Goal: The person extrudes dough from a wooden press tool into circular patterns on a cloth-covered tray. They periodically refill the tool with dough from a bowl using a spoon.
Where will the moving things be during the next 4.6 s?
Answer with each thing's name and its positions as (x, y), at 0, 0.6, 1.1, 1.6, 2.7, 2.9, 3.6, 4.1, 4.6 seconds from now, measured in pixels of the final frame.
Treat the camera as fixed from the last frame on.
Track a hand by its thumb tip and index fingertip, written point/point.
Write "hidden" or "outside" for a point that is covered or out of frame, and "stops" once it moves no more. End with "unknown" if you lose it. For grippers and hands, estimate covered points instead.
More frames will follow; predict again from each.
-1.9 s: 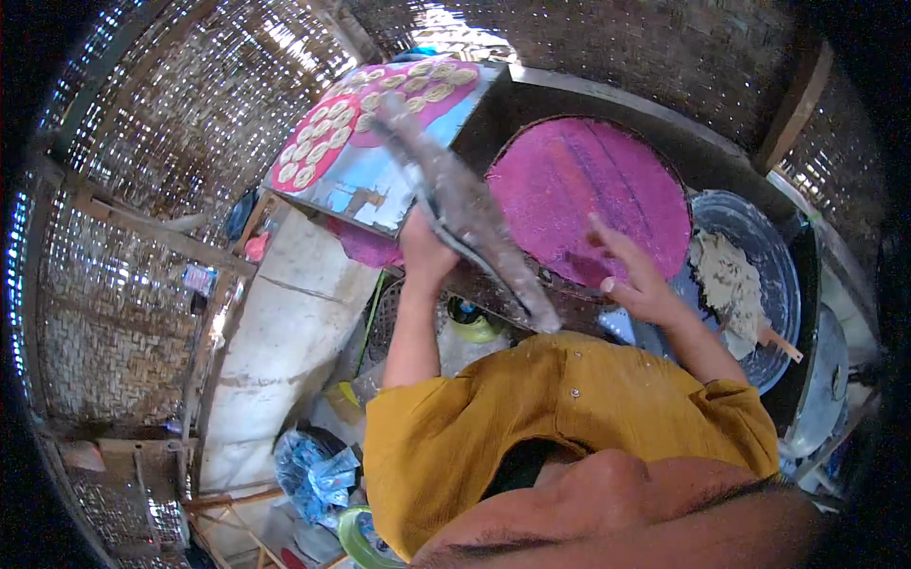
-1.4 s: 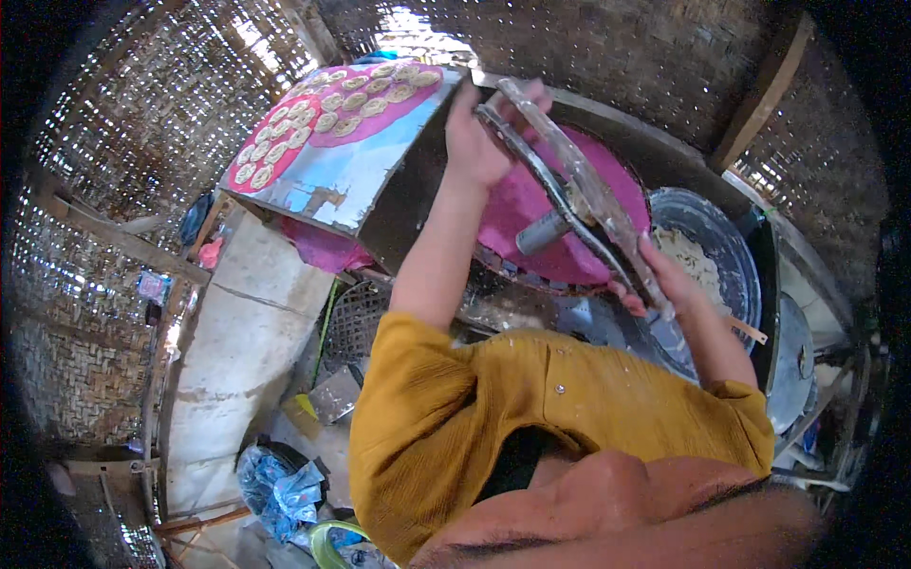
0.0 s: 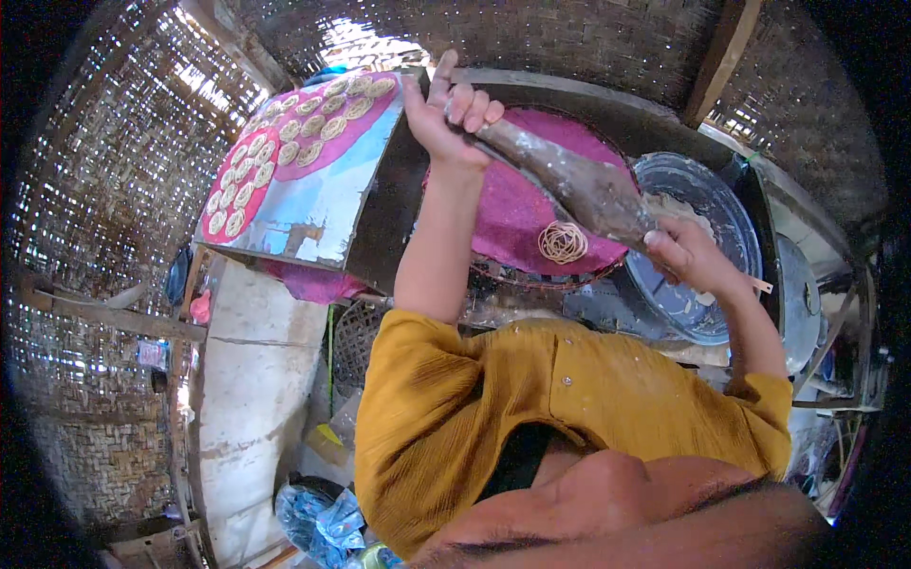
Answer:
wooden press base with metal cylinder: (562, 203) (589, 202) (580, 189) (611, 178) (589, 166) (550, 155) (412, 143) (328, 186) (276, 247)
wooden press plunger: (587, 188) (617, 199) (610, 190) (638, 177) (756, 235) (769, 231) (556, 121) (427, 156) (361, 208)
long dough spoon: hidden hidden hidden hidden hidden hidden (689, 275) (710, 260) (687, 242)
left hand: (403, 79)/(453, 60) (515, 99)/(562, 100) (576, 197)/(580, 198) (533, 252)/(536, 210) (577, 184)/(572, 164) (560, 147)/(569, 135) (427, 118)/(458, 84) (321, 179)/(347, 144) (272, 248)/(289, 209)
right hand: (651, 239)/(651, 254) (676, 264)/(670, 277) (664, 256)/(657, 266) (678, 243)/(670, 256) (768, 206)/(785, 151) (822, 220)/(842, 195) (687, 247)/(700, 247) (715, 276)/(714, 281) (697, 256)/(696, 255)

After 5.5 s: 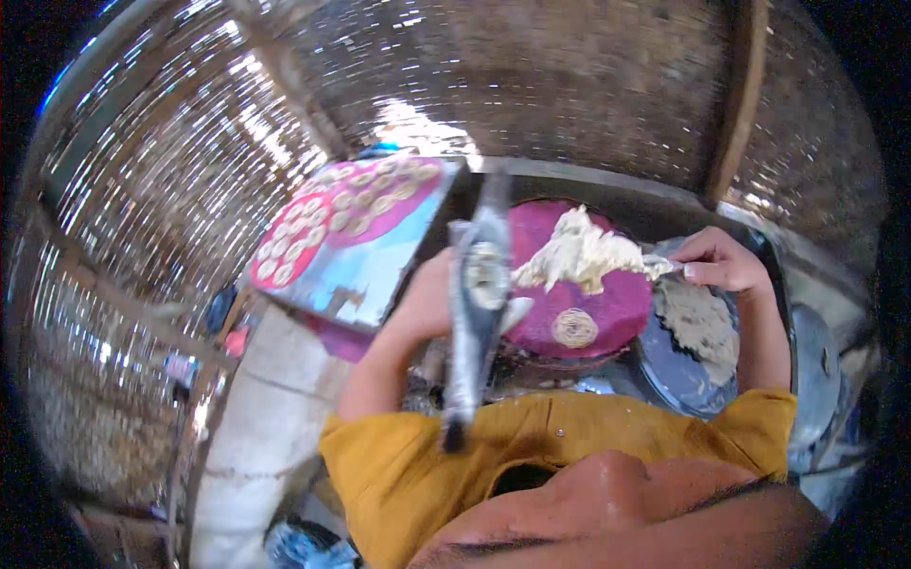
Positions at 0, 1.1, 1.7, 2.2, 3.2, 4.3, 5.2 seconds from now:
wooden press base with metal cylinder: (481, 284) (479, 285) (443, 270) (477, 268) (425, 232) (406, 232) (493, 292)
wooden press plunger: (501, 320) (463, 340) (479, 326) (465, 331) (480, 295) (496, 315) (611, 261)
long dough spoon: (641, 265) (564, 240) (578, 214) (567, 236) (525, 247) (559, 291) hidden
left hand: (486, 293)/(476, 266) (483, 283)/(473, 256) (459, 253)/(465, 240) (483, 277)/(474, 252) (438, 228)/(436, 204) (433, 235)/(431, 213) (515, 320)/(518, 261)
right hand: (685, 278)/(667, 264) (588, 247)/(584, 230) (609, 223)/(617, 204) (581, 243)/(589, 225) (566, 263)/(566, 254) (588, 293)/(591, 276) (626, 297)/(602, 235)

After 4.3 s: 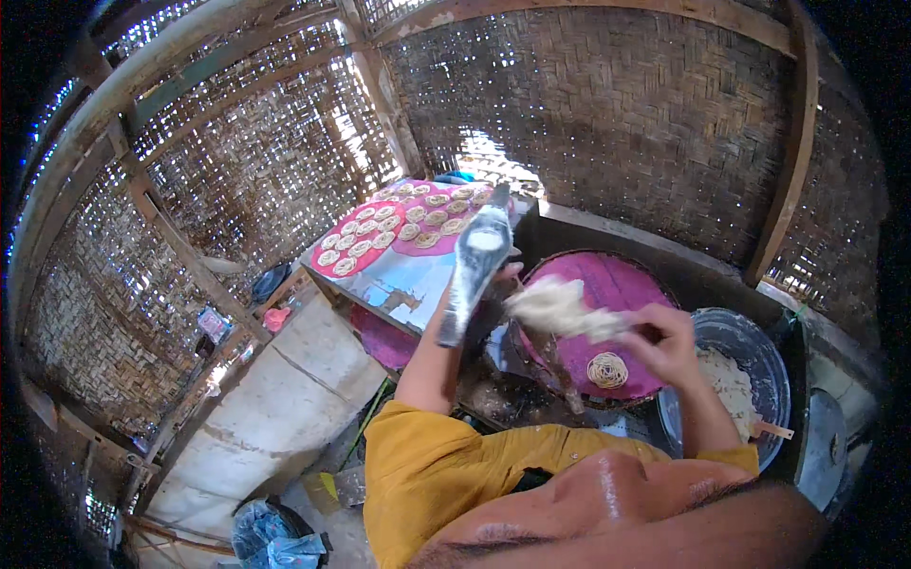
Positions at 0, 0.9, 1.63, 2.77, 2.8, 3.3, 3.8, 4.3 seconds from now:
wooden press base with metal cylinder: (481, 249) (546, 319) (560, 318) (582, 319) (580, 319) (559, 306) (548, 303) (573, 313)
wooden press plunger: (544, 341) (654, 306) (577, 282) (607, 300) (605, 301) (588, 297) (580, 299) (606, 312)
left hand: (504, 257)/(506, 238) (560, 347)/(574, 296) (580, 351)/(584, 303) (511, 221)/(542, 222) (506, 222)/(536, 223) (473, 223)/(502, 225) (458, 227)/(483, 234) (561, 264)/(586, 270)
right hand: (630, 333)/(635, 318) (662, 336)/(651, 285) (581, 361)/(591, 293) (656, 344)/(633, 356) (651, 346)/(631, 358) (645, 356)/(634, 350) (636, 364)/(629, 346) (653, 376)/(647, 353)

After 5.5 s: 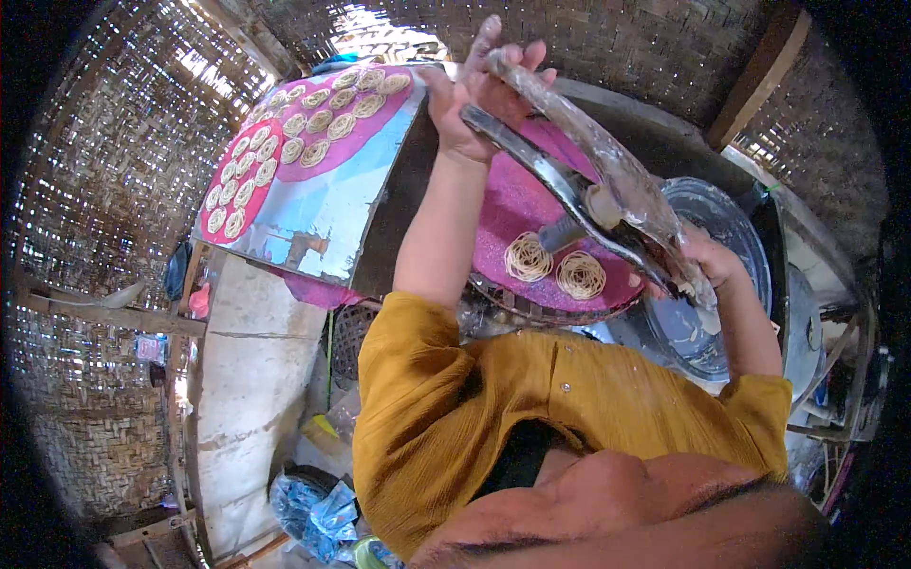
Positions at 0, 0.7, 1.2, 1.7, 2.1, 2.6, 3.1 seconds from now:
wooden press base with metal cylinder: (576, 203) (569, 182) (548, 171) (572, 180) (584, 177) (616, 164) (633, 222)
wooden press plunger: (619, 178) (602, 166) (588, 164) (614, 186) (623, 181) (654, 176) (665, 208)
left hand: (409, 68)/(494, 29) (424, 78)/(473, 45) (406, 75)/(456, 40) (502, 89)/(563, 90) (596, 188)/(599, 192) (560, 216)/(569, 181) (524, 63)/(586, 52)
right hand: (682, 242)/(639, 258) (658, 230)/(646, 228) (653, 237)/(644, 227) (672, 261)/(661, 244) (671, 254)/(665, 239) (690, 251)/(676, 244) (704, 252)/(681, 283)

